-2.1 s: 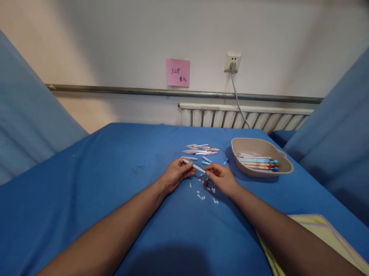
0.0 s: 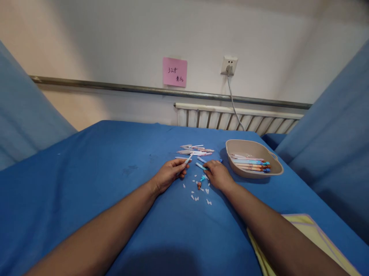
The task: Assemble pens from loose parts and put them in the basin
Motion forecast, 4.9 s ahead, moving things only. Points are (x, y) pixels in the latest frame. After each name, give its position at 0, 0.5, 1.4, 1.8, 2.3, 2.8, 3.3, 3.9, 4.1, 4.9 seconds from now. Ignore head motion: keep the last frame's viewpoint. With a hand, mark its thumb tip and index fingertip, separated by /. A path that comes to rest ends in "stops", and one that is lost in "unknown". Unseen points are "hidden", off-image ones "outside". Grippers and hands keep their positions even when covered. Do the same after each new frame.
light blue pen barrel: (185, 163) (187, 165) (188, 172) (189, 174) (191, 175) stops
turquoise upper pen tube: (201, 166) (209, 162) (200, 171) (199, 173) (203, 175) (204, 175) stops
left hand: (188, 166)/(190, 162) (189, 167)/(189, 165) (192, 174)/(197, 173) (193, 175)/(198, 174) (194, 177)/(199, 174) (194, 177)/(197, 171) (194, 178)/(197, 171) stops
right hand: (205, 171)/(202, 167) (212, 161)/(210, 164) (204, 171)/(201, 170) (203, 171)/(202, 174) (199, 176)/(200, 171) (200, 176)/(200, 175) (199, 176)/(199, 170) (199, 176)/(199, 169) stops

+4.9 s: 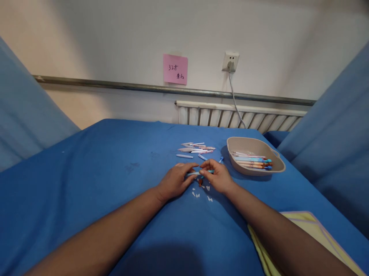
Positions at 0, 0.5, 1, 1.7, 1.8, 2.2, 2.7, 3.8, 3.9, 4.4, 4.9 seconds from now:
light blue pen barrel: (193, 174) (191, 166) (189, 164) (187, 168) (187, 168) (187, 169) (187, 169) (191, 171) stops
turquoise upper pen tube: (207, 172) (200, 162) (196, 159) (196, 162) (197, 162) (197, 163) (197, 164) (200, 169) (201, 168) stops
turquoise pen clicker cap: (204, 175) (204, 175) (203, 177) (209, 170) (208, 170) (207, 171) (206, 167) (207, 167) (207, 165) (208, 165) (209, 162)
left hand: (196, 177)/(199, 166) (192, 168)/(195, 166) (190, 166)/(193, 163) (193, 171)/(192, 172) (193, 171)/(192, 172) (194, 171)/(192, 173) (193, 171)/(194, 173) (196, 173)/(198, 174) stops
right hand: (201, 170)/(201, 168) (212, 163)/(210, 159) (206, 179)/(201, 175) (210, 174)/(211, 171) (209, 175)/(209, 173) (209, 178)/(206, 175) (207, 171)/(204, 169) (206, 165)/(204, 168) (207, 164)/(206, 166) (205, 164)/(208, 167) (209, 160)/(208, 162)

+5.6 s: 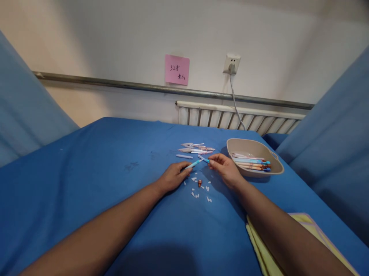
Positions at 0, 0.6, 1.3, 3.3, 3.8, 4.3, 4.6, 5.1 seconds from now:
turquoise pen clicker cap: (207, 161) (206, 163) (203, 167) hidden hidden hidden hidden hidden
pale blue pen barrel: (184, 156) (184, 156) (184, 156) (184, 156) (184, 156) (184, 156) (182, 161) (173, 154)
left hand: (193, 169)/(193, 174) (194, 171)/(197, 173) (196, 173)/(198, 176) (251, 153)/(250, 153) (187, 147)/(187, 146) (180, 159)/(184, 152) (181, 162)/(183, 159) (174, 154)/(175, 153)
right hand: (210, 162)/(209, 160) (209, 162)/(207, 160) (204, 168)/(202, 166) unknown

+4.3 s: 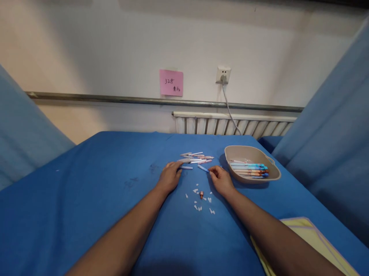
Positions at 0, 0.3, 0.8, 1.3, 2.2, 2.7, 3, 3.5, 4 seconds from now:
pale blue pen barrel: (185, 168) (184, 173) (174, 166) (166, 160) (180, 167) (184, 170) (186, 172) (187, 176) hidden
white ink refill: hidden hidden hidden hidden (204, 172) (203, 173) (202, 173) (196, 177) hidden
left hand: (181, 171)/(185, 164) (183, 174)/(184, 171) (176, 166)/(176, 166) (166, 162)/(168, 160) (185, 170)/(186, 167) (189, 170)/(193, 169) (190, 172)/(194, 170) (191, 179)/(193, 175) (201, 186)/(203, 183)
right hand: (211, 172)/(208, 172) (203, 165)/(200, 164) (197, 167)/(196, 165) (196, 165)/(195, 166) (205, 173)/(206, 176) (204, 173)/(203, 175) (204, 174)/(202, 176) (203, 178)/(200, 180) (201, 174)/(199, 176)

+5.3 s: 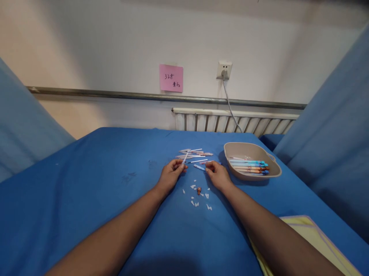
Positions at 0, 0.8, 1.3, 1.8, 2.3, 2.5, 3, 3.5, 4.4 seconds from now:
pale blue pen barrel: (183, 163) (180, 170) (179, 171) (180, 168) (184, 165) (187, 167) (191, 172) (191, 175) (190, 177)
blue upper pen tube: (199, 167) (199, 167) (199, 167) (198, 169) (203, 167) (205, 164) (206, 166) (203, 171) (203, 177)
white ink refill: (187, 155) (182, 156) (182, 157) (184, 156) (188, 158) (193, 162) (199, 168) hidden hidden
left hand: (187, 164)/(184, 164) (184, 162)/(184, 162) (184, 163)/(184, 163) (185, 163)/(184, 163) (186, 165)/(187, 165) (189, 170)/(190, 167) (192, 174)/(195, 173) (193, 176)/(198, 174) (194, 179)/(197, 171)
right hand: (207, 169)/(205, 166) (204, 178)/(205, 181) (208, 173)/(207, 170) (203, 171)/(200, 167) (206, 163)/(205, 168) (208, 161)/(208, 166) (203, 165)/(205, 167) (200, 172)/(200, 173) (197, 178)/(197, 176)

